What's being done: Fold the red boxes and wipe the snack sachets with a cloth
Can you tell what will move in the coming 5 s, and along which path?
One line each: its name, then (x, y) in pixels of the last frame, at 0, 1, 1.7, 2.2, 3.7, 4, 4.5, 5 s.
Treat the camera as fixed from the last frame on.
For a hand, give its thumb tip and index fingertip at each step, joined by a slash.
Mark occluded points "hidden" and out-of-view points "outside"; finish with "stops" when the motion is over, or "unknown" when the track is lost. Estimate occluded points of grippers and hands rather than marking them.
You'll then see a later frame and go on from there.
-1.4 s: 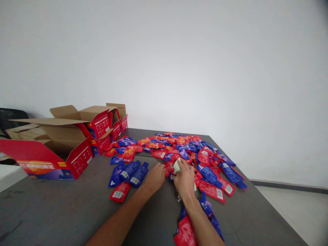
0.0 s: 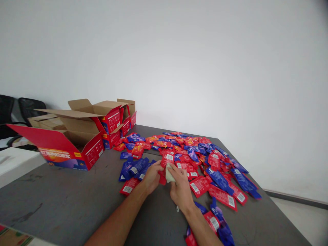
white cloth: (170, 174) (167, 177) (171, 172) (171, 175) (187, 170) (171, 174) stops
red snack sachet: (166, 166) (160, 165) (166, 178) (160, 161) (144, 166) stops
red snack sachet: hidden hidden hidden hidden (176, 168) (169, 167) (169, 181) (165, 165)
left hand: (166, 168)/(169, 162) (159, 163)/(156, 148) (168, 162)/(177, 164) (162, 165)/(164, 157) (174, 171)/(177, 170) (169, 177)/(172, 158) (169, 186)/(177, 162) (165, 163)/(165, 154)
right hand: (176, 183)/(167, 167) (171, 185)/(164, 168) (177, 181)/(168, 166) (178, 185)/(169, 169) (191, 177)/(186, 164) (178, 184)/(168, 168) stops

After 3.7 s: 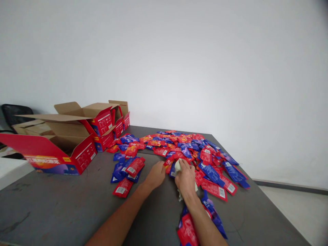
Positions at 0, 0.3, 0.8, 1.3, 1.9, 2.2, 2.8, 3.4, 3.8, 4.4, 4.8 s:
white cloth: (178, 167) (162, 172) (164, 169) (163, 171) (158, 173) (165, 168) (160, 177) (175, 170) (173, 173) (168, 170) (156, 174)
red snack sachet: (167, 165) (158, 164) (158, 178) (155, 163) (157, 163) (158, 175) (152, 161) (139, 167) stops
red snack sachet: hidden hidden hidden hidden hidden hidden hidden hidden (165, 166) (157, 173) (161, 161)
left hand: (166, 168)/(169, 168) (160, 175)/(162, 155) (159, 183)/(167, 159) (155, 161)/(157, 153) (153, 155)/(159, 154) (157, 158)/(166, 158) (156, 162)/(158, 156) (166, 174)/(170, 164) (167, 175)/(168, 175) (161, 170)/(162, 167) (158, 157)/(165, 163)
right hand: (182, 172)/(178, 161) (169, 180)/(159, 166) (171, 177)/(162, 163) (169, 178)/(160, 163) (164, 181)/(154, 167) (171, 176)/(162, 162) (167, 184)/(156, 170) (179, 176)/(174, 164) (176, 177)/(171, 168) (171, 173)/(167, 162) (154, 182)/(155, 165)

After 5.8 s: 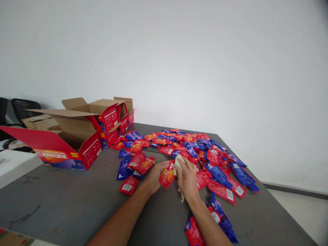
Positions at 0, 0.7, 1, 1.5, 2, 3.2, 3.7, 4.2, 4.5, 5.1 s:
white cloth: (178, 164) (170, 170) (164, 175) (165, 173) (172, 173) (181, 172) (163, 177) (170, 169) (165, 176) (166, 172)
red snack sachet: (168, 175) (162, 173) (167, 161) (169, 164) (162, 159) (140, 157) stops
blue snack sachet: hidden hidden hidden hidden (179, 165) (170, 168) (170, 160) (166, 175) (168, 162) (167, 165)
left hand: (170, 166)/(175, 162) (168, 162)/(171, 160) (164, 157)/(170, 160) (166, 160)/(170, 162) (162, 167)/(166, 158) (172, 179)/(170, 170) (165, 158)/(172, 157) (165, 157)/(173, 158) (165, 159)/(168, 157) (167, 161)/(172, 160)
right hand: (178, 167)/(177, 159) (170, 172)/(168, 163) (166, 177)/(161, 169) (169, 176)/(163, 167) (175, 176)/(169, 170) (182, 172)/(179, 168) (166, 179)/(159, 171) (173, 173)/(168, 164) (168, 177)/(161, 169) (168, 176)/(163, 167)

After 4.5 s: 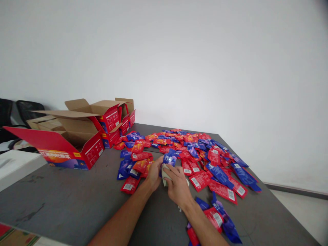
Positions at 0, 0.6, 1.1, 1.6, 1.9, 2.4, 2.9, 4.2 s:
white cloth: (166, 176) (167, 172) (176, 165) (168, 178) (174, 173) (171, 177) (167, 173) (176, 171)
blue snack sachet: (135, 174) (135, 174) (135, 174) (135, 174) (135, 174) (131, 174) (112, 174) (117, 172)
red snack sachet: (141, 165) (141, 165) (141, 165) (141, 165) (141, 165) (136, 167) (116, 167) (124, 164)
red snack sachet: (141, 156) (141, 156) (141, 156) (141, 156) (141, 156) (141, 157) (132, 155) (138, 155)
blue snack sachet: (169, 162) (168, 164) (168, 175) (167, 160) (165, 162) (159, 165) (141, 164) (139, 169)
blue snack sachet: (123, 170) (123, 170) (123, 170) (123, 170) (123, 170) (123, 170) (103, 171) (106, 169)
left hand: (166, 159)/(169, 157) (168, 161)/(173, 160) (171, 162)/(176, 163) (166, 162)/(170, 157) (167, 171)/(170, 162) (161, 172)/(163, 163) (144, 171)/(146, 163) (167, 176)/(166, 166)
right hand: (169, 177)/(162, 168) (169, 176)/(164, 167) (178, 169)/(174, 160) (171, 178)/(164, 172) (176, 175)/(170, 170) (173, 179)/(167, 172) (169, 175)/(164, 169) (177, 172)/(175, 166)

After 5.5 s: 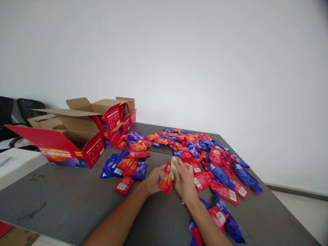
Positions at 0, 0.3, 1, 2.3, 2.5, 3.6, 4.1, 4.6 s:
white cloth: (174, 167) (161, 179) (171, 173) (166, 181) (171, 176) (187, 170) (182, 170) (178, 170)
red snack sachet: (167, 178) (166, 166) (165, 170) (162, 165) (154, 160) (146, 167) stops
red snack sachet: hidden hidden hidden hidden hidden (185, 157) (172, 168) (168, 166)
left hand: (168, 177)/(177, 164) (160, 157)/(172, 160) (165, 171)/(168, 157) (163, 167)/(163, 158) (154, 166)/(154, 153) (181, 162)/(185, 157) (166, 167)/(171, 166) (166, 159)/(166, 158)
right hand: (175, 171)/(172, 162) (165, 182)/(157, 174) (172, 173)/(168, 165) (169, 182)/(162, 175) (173, 178)/(167, 171) (188, 170)/(185, 167) (184, 170)/(181, 164) (179, 168)/(178, 160)

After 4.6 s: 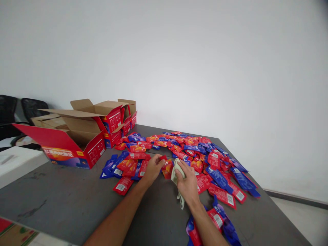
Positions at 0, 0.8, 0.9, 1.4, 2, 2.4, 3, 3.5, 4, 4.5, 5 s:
white cloth: (177, 172) (167, 175) (162, 179) (168, 174) (176, 172) (166, 177) (164, 177) (173, 174) (174, 174) (175, 174) (172, 170)
red snack sachet: (167, 167) (165, 173) (166, 164) (164, 179) (168, 172) (166, 163) (166, 164) (158, 158) (135, 166) stops
blue snack sachet: (167, 162) (167, 162) (167, 162) (167, 162) (167, 162) (167, 162) (167, 162) (167, 162) (167, 162) (166, 163) (168, 171)
left hand: (165, 161)/(166, 160) (163, 157)/(175, 163) (159, 155)/(173, 161) (164, 159)/(176, 166) (169, 172)/(172, 164) (165, 162)/(168, 158) (163, 158)/(170, 156) (160, 163)/(161, 154) (158, 168)/(164, 159) (163, 164)/(166, 161) (166, 181)/(175, 161)
right hand: (178, 170)/(177, 162) (169, 178)/(163, 170) (165, 181)/(158, 177) (170, 177)/(164, 171) (175, 172)/(172, 164) (168, 179)/(163, 172) (168, 180)/(161, 174) (175, 176)/(171, 169) (176, 176)/(172, 169) (176, 175)/(173, 167) (174, 174)/(170, 166)

